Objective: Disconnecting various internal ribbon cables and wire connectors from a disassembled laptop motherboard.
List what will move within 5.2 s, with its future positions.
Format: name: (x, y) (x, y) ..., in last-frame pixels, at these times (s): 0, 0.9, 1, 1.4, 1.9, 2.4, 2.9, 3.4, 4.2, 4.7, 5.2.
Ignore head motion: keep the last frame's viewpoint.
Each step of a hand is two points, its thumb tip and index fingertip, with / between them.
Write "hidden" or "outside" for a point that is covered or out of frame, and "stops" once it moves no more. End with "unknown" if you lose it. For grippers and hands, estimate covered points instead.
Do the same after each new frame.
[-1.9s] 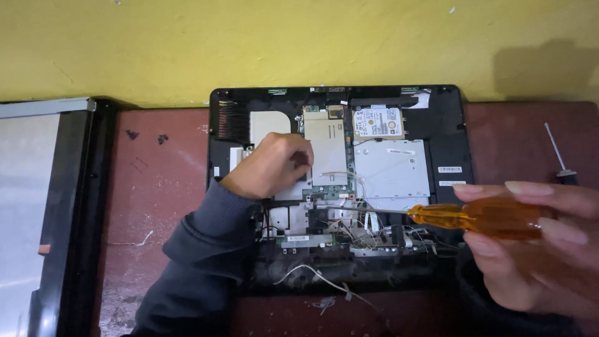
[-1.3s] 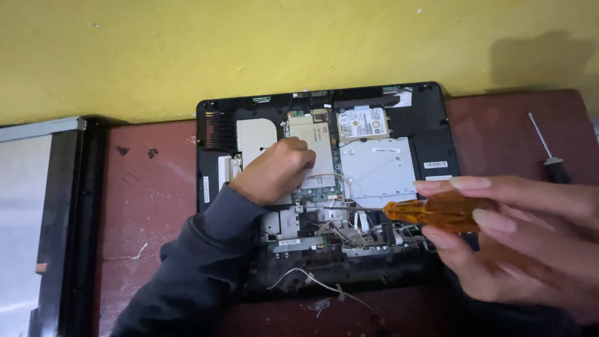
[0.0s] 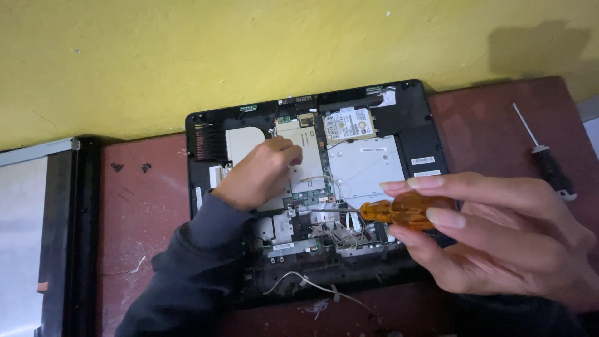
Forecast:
orange-handled screwdriver: (393, 212) (254, 258) (253, 257) (252, 256) (247, 266) (230, 284) (221, 293) (223, 297) (210, 301) (218, 295) (220, 298)
left hand: (290, 165)/(295, 170) (260, 267)/(266, 258) (260, 265)/(265, 257) (261, 267)/(266, 259) (259, 270)/(265, 262) (258, 268)/(264, 262) (259, 264)/(266, 261) (261, 266)/(269, 263) (261, 260)/(268, 259) (260, 263)/(267, 261) (260, 266)/(267, 263)
right hand: (408, 243)/(424, 212) (262, 277)/(248, 257) (263, 275)/(250, 256) (264, 271)/(249, 253) (260, 286)/(239, 263) (231, 305)/(221, 286) (238, 315)/(217, 305) (226, 320)/(224, 304) (233, 313)/(213, 305) (227, 315)/(219, 303) (228, 321)/(221, 309)

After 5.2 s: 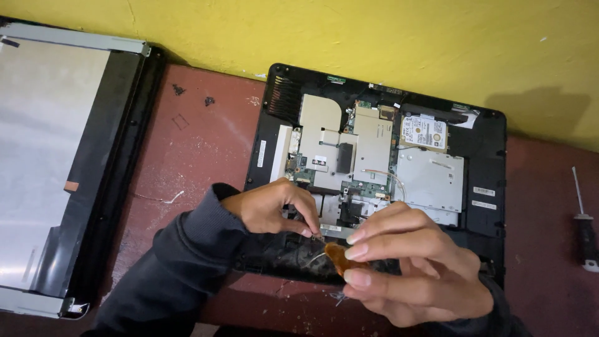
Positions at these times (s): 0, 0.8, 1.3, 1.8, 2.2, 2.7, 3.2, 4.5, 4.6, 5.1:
left hand: (311, 238)/(321, 237) (310, 239)/(320, 237) (310, 235)/(321, 235) (309, 235)/(322, 235) (308, 235)/(321, 235) (309, 233)/(322, 235) (309, 234)/(321, 235) (309, 234)/(321, 235) (309, 234)/(321, 235) (312, 222)/(313, 216)
right hand: (343, 285)/(348, 271) (364, 291)/(352, 272) (356, 287)/(351, 270) (346, 279)/(353, 266) (348, 290)/(349, 273) (351, 283)/(350, 275) (362, 286)/(351, 273) (366, 295)/(358, 284) (357, 293)/(350, 285) (368, 293)/(359, 278)

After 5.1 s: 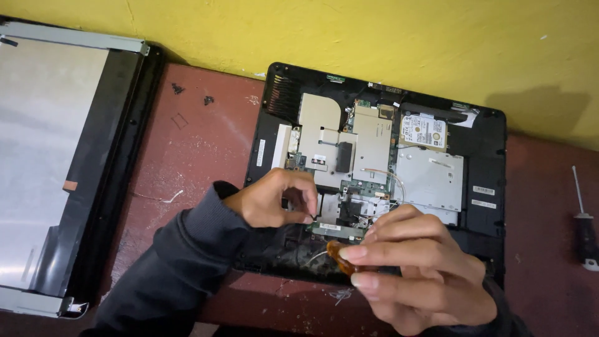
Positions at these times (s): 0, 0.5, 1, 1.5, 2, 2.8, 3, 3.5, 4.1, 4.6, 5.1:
left hand: (312, 221)/(313, 216) (316, 216)/(326, 206) (311, 213)/(312, 221) (315, 212)/(314, 217) (316, 213)/(314, 216) (314, 210)/(308, 216) (314, 210)/(309, 216) (313, 204)/(309, 209) (314, 208)/(324, 205) stops
right hand: (367, 292)/(359, 277) (359, 291)/(356, 275) (362, 290)/(360, 274) (356, 298)/(361, 281) (351, 297)/(355, 278) (350, 290)/(353, 275) (347, 289)/(353, 275) (350, 288)/(351, 275) (370, 286)/(358, 271) (374, 285)/(369, 269) (372, 291)/(359, 271)

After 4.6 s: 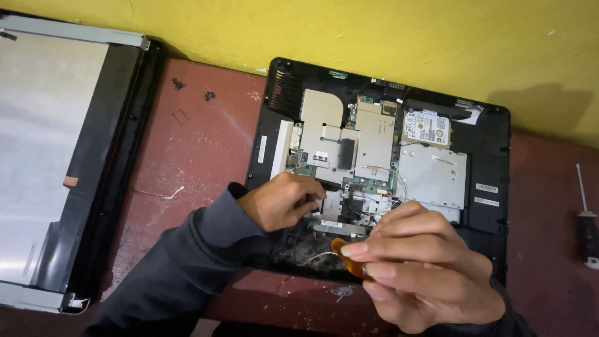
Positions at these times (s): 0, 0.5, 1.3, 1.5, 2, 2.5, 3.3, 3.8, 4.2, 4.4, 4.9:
right hand: (375, 282)/(370, 265) (373, 288)/(360, 267) (360, 284)/(358, 280) (364, 285)/(365, 280) (357, 288)/(360, 277) (358, 284)/(358, 278) (375, 283)/(361, 275) (375, 282)/(368, 275) (374, 284)/(366, 270) (373, 287)/(358, 274) (376, 280)/(358, 273)

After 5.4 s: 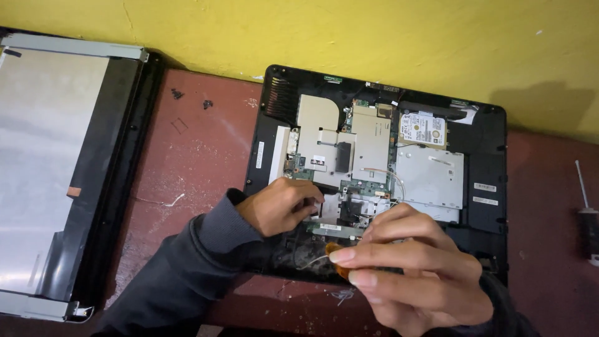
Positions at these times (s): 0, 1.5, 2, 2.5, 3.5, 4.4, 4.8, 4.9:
orange-handled screwdriver: (338, 261) (346, 260) (349, 258) (350, 258) (348, 261) (343, 267) (346, 259) (341, 258)
right hand: (368, 290)/(352, 275) (351, 282)/(356, 273) (352, 285)/(356, 269) (357, 284)/(356, 274) (362, 289)/(360, 273) (375, 285)/(353, 279) (357, 279)/(362, 271) (372, 283)/(362, 266)

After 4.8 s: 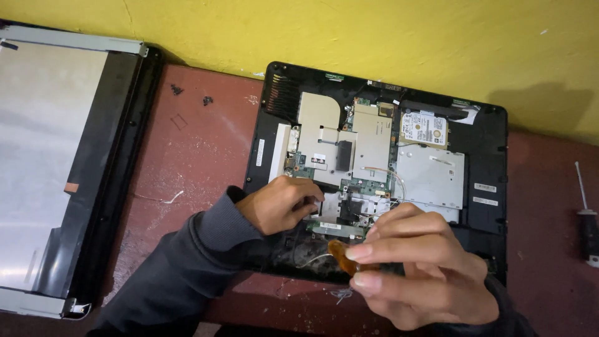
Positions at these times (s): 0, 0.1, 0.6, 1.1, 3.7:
orange-handled screwdriver: (344, 258) (340, 257) (343, 252) (421, 235) outside
left hand: (315, 207)/(321, 203) (315, 206)/(320, 203) (314, 206)/(320, 203) (306, 201)/(328, 198) (352, 151)/(346, 160)
right hand: (355, 278)/(361, 270) (371, 282)/(360, 265) (337, 268)/(340, 259) (429, 251)/(407, 226) outside

